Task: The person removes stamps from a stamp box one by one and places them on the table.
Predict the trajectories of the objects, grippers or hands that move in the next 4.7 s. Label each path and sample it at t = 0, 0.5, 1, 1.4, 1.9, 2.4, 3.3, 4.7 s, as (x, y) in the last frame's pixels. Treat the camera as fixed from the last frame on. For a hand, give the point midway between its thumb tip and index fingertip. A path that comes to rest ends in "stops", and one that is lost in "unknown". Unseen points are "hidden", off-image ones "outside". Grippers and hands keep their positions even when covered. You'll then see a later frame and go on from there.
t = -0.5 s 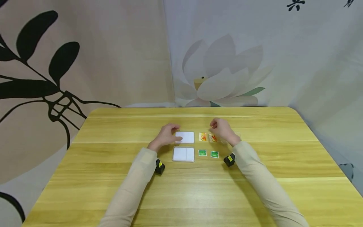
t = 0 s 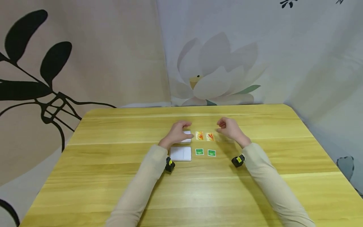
clear plastic box lid: (229, 136) (229, 136) (229, 136) (229, 136) (228, 136) (228, 135) (220, 133) (201, 132)
left hand: (189, 130) (202, 130) (214, 132) (217, 132) (219, 133) (217, 134) (211, 130) (190, 131)
right hand: (214, 127) (222, 128) (227, 131) (228, 134) (230, 134) (229, 135) (223, 132) (203, 132)

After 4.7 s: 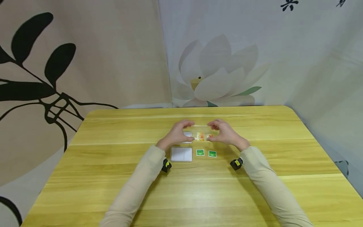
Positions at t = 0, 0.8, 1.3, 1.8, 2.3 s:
clear plastic box lid: (201, 132) (190, 133) (185, 134) (183, 136) hidden
left hand: (191, 131) (181, 133) (175, 134) (173, 135) unknown
right hand: (204, 132) (193, 133) (188, 134) (185, 136) unknown

